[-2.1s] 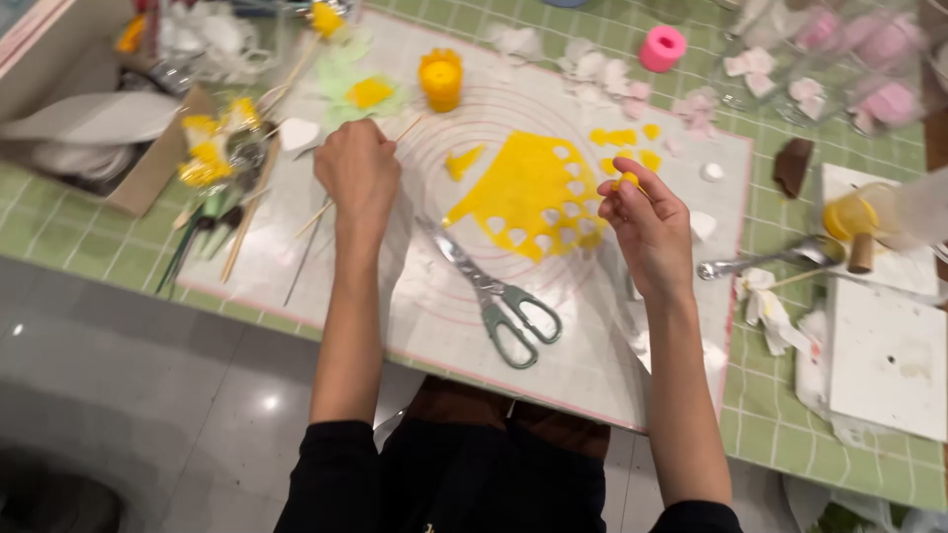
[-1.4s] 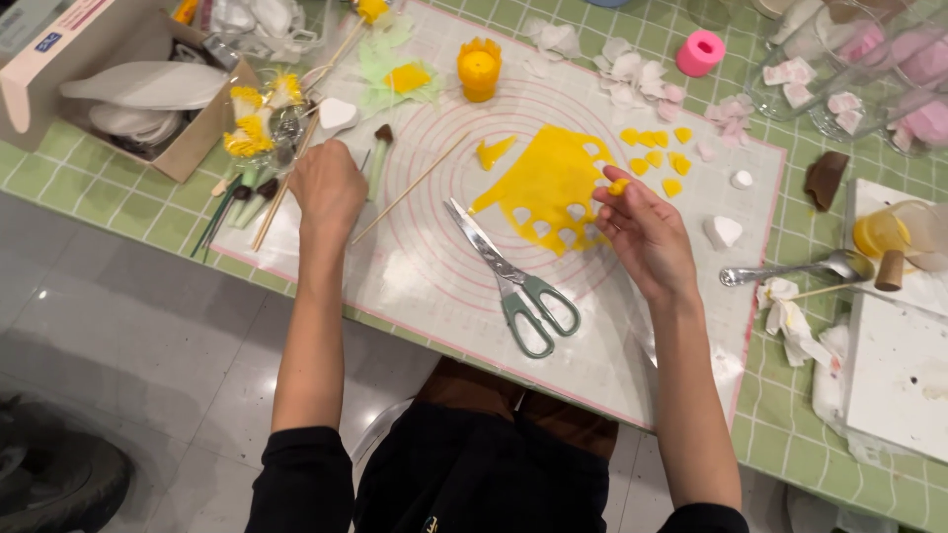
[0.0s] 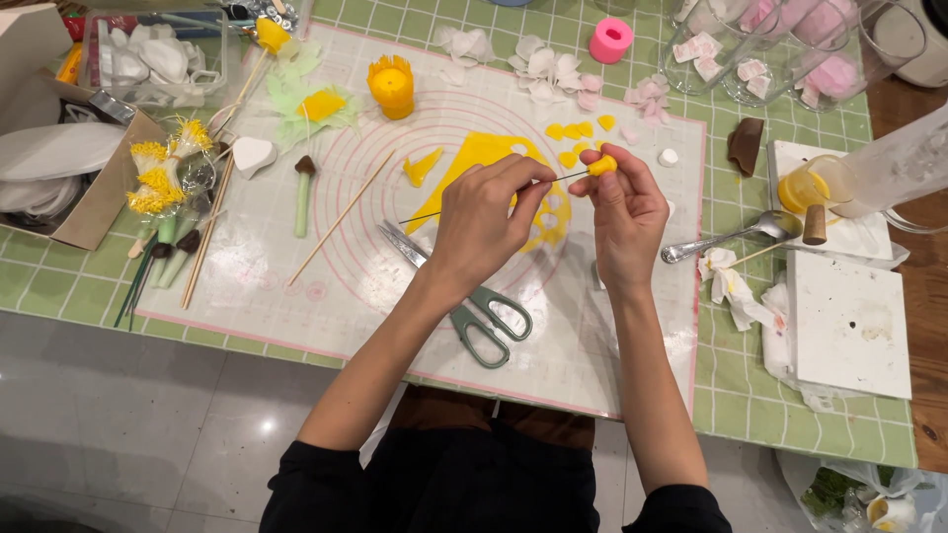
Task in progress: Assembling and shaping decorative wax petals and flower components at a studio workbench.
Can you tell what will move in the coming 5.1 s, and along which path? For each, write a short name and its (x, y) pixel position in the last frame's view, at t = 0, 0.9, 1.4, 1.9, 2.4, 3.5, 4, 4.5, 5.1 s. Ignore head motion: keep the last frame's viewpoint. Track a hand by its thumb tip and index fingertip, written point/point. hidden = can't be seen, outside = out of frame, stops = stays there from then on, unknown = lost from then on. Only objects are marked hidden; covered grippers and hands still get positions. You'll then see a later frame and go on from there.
small yellow wax bud: (601, 166) (582, 188) (586, 191) (567, 194) (566, 190) (601, 185) (585, 182) (578, 174) (576, 172)
thin dark floral wire: (496, 195) (504, 200) hidden hidden hidden (593, 257) stops
left hand: (544, 187)/(546, 181) (554, 193)/(559, 192) (567, 198)/(573, 189) (547, 204)/(554, 203) (544, 204)/(548, 212) (599, 195)/(611, 175) (588, 193)/(599, 176) (574, 180)/(587, 162) (573, 183)/(585, 160)
right hand: (607, 177)/(606, 147) (583, 197)/(589, 171) (584, 200)/(600, 168) (560, 207)/(567, 174) (561, 198)/(569, 175) (615, 193)/(601, 179) (588, 200)/(586, 185) (583, 193)/(577, 188) (585, 191)/(569, 183)

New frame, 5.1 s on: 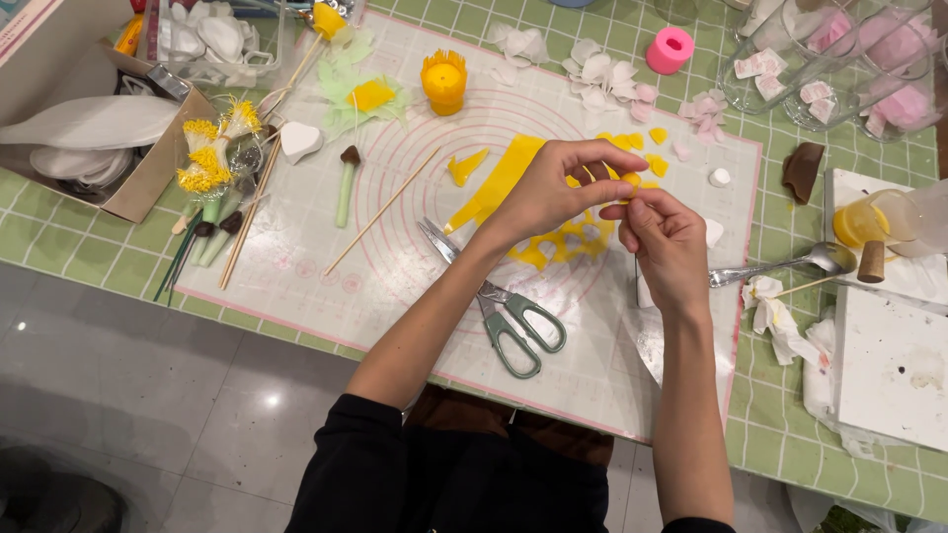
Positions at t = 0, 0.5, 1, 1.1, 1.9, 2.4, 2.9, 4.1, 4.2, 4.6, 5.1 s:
small yellow wax bud: (631, 181) (635, 185) (635, 193) (636, 192) (636, 205) (636, 198) (634, 198) (637, 198) (641, 203) (645, 204) (647, 198)
left hand: (629, 192)/(643, 169) (634, 192)/(647, 180) (634, 198)/(644, 188) (635, 199)/(648, 185) (641, 215)/(651, 201) (631, 208)/(653, 193) (630, 207)/(648, 190) (643, 213)/(644, 194) (646, 223)/(646, 197) (637, 214)/(661, 191) (638, 207)/(658, 190)
right hand: (637, 201)/(620, 191) (641, 199)/(622, 192) (641, 203)/(616, 206) (641, 205)/(619, 207) (638, 214)/(619, 218) (637, 221)/(623, 208) (639, 217)/(642, 206) (633, 222)/(645, 206) (643, 217)/(649, 204) (644, 218)/(643, 211) (644, 215)/(622, 203)

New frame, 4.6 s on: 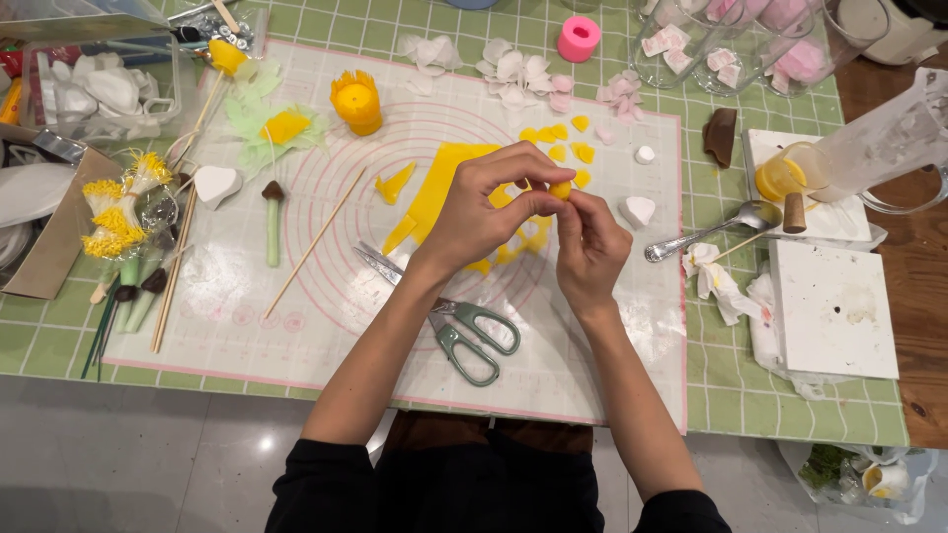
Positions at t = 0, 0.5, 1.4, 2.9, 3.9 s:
thin dark floral wire: hidden (556, 249) hidden hidden (575, 241)
right hand: (564, 203)/(563, 196) (562, 200)/(541, 192) (569, 199)/(544, 204) (567, 200)/(562, 199) (571, 201)/(560, 186)

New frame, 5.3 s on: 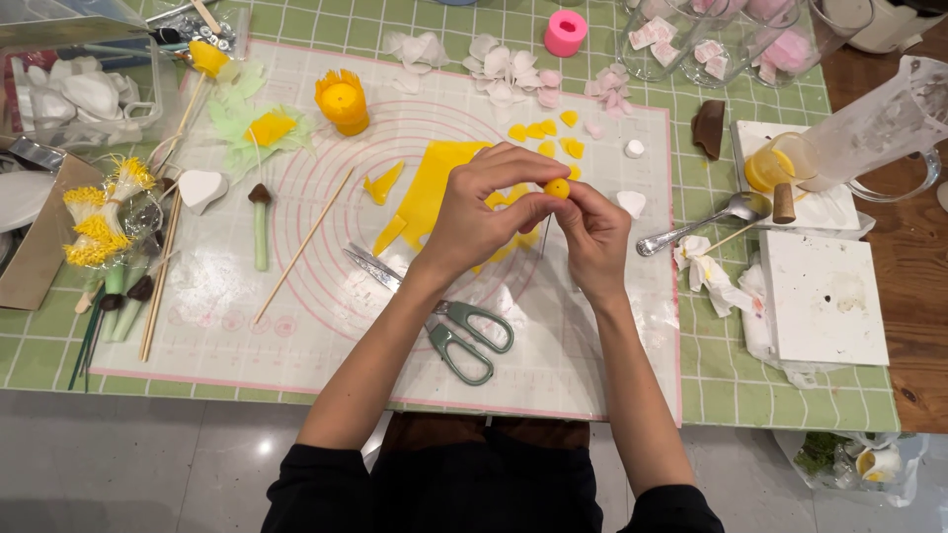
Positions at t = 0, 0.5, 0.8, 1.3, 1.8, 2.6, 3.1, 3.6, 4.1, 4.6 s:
small yellow wax bud: (555, 190) (559, 192) (555, 193) (558, 194) (521, 162) (519, 182) (489, 159) (250, 54) (289, 92) (289, 92)
thin dark floral wire: (545, 234) (557, 250) (560, 252) (571, 260) (530, 185) (529, 215) (517, 200) (510, 196) (523, 226) (415, 230)
left hand: (551, 203)/(559, 174) (555, 206)/(561, 180) (549, 199)/(555, 179) (544, 201)/(560, 179) (519, 174)/(531, 137) (519, 191)/(529, 179) (491, 171)/(501, 162) (259, 59)/(246, 30) (503, 179)/(507, 166) (182, 12)/(192, 15)
right hand: (558, 201)/(548, 184) (561, 197)/(537, 208) (556, 200)/(534, 212) (567, 201)/(540, 213) (539, 194)/(526, 199) (536, 190)/(517, 196) (521, 194)/(509, 208) (511, 191)/(497, 191) (531, 180)/(504, 189) (478, 209)/(456, 198)

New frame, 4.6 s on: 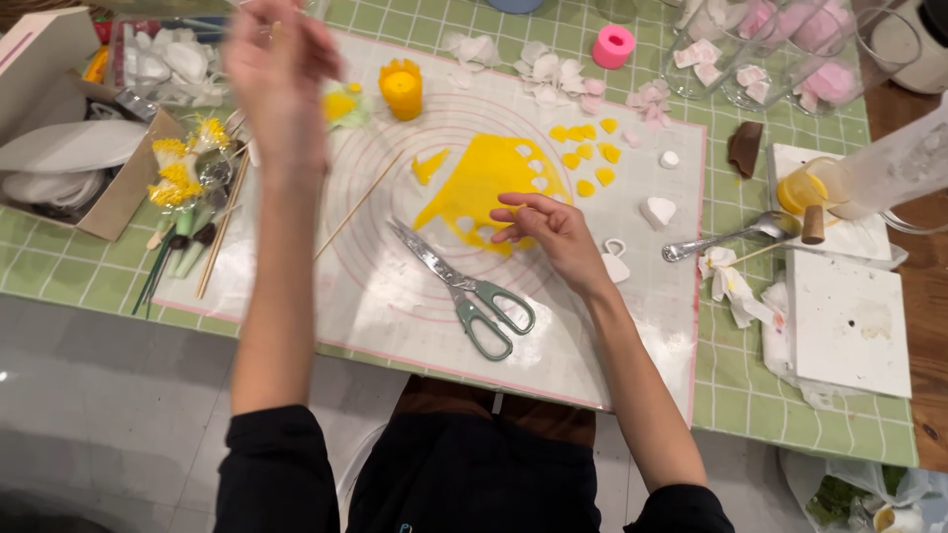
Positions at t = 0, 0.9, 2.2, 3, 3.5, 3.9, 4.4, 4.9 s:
thin dark floral wire: (457, 227) (264, 212) stops
pointed yellow wax scrap: (428, 166) (432, 178) (715, 220) (918, 191) hidden hidden hidden hidden
small torn yellow wax strip: hidden hidden (432, 220) (432, 220) (432, 220) (432, 220) (434, 212) (601, 159)
left hand: (291, 8)/(298, 12) (420, 184)/(427, 169) (673, 214)/(684, 203) (677, 188)/(690, 164) (496, 97)/(498, 89) (426, 200)/(434, 190) (433, 220)/(425, 208) (583, 168)/(593, 155)
right hand: (521, 210)/(501, 199) (581, 184)/(573, 178) (691, 228)/(684, 198) (902, 187)/(895, 187) (857, 192)/(857, 182) (658, 258)/(650, 243) (640, 282)/(633, 271) (809, 275)/(799, 262)

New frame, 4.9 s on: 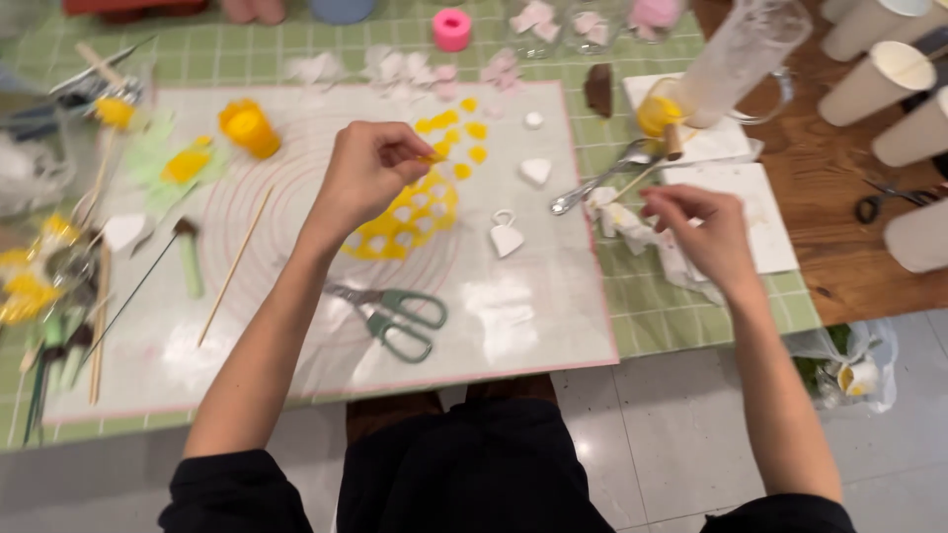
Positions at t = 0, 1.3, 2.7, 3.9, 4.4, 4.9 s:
clear plastic pitcher: (738, 59) (738, 59) outside outside hidden hidden
black saucepan of white wax: hidden outside outside (851, 26) (837, 81) (782, 116)
wax-stained wooden stirring stick: (637, 181) (637, 181) (637, 181) (637, 181) (637, 181) (669, 107)
left hand: (419, 167)/(424, 152) (766, 130)/(740, 98) outside outside (678, 6)/(679, 4) (650, 124)/(642, 120)
right hand: (654, 200)/(645, 191) outside outside (908, 122)/(891, 146) (873, 186)/(859, 208) (813, 215)/(795, 235)

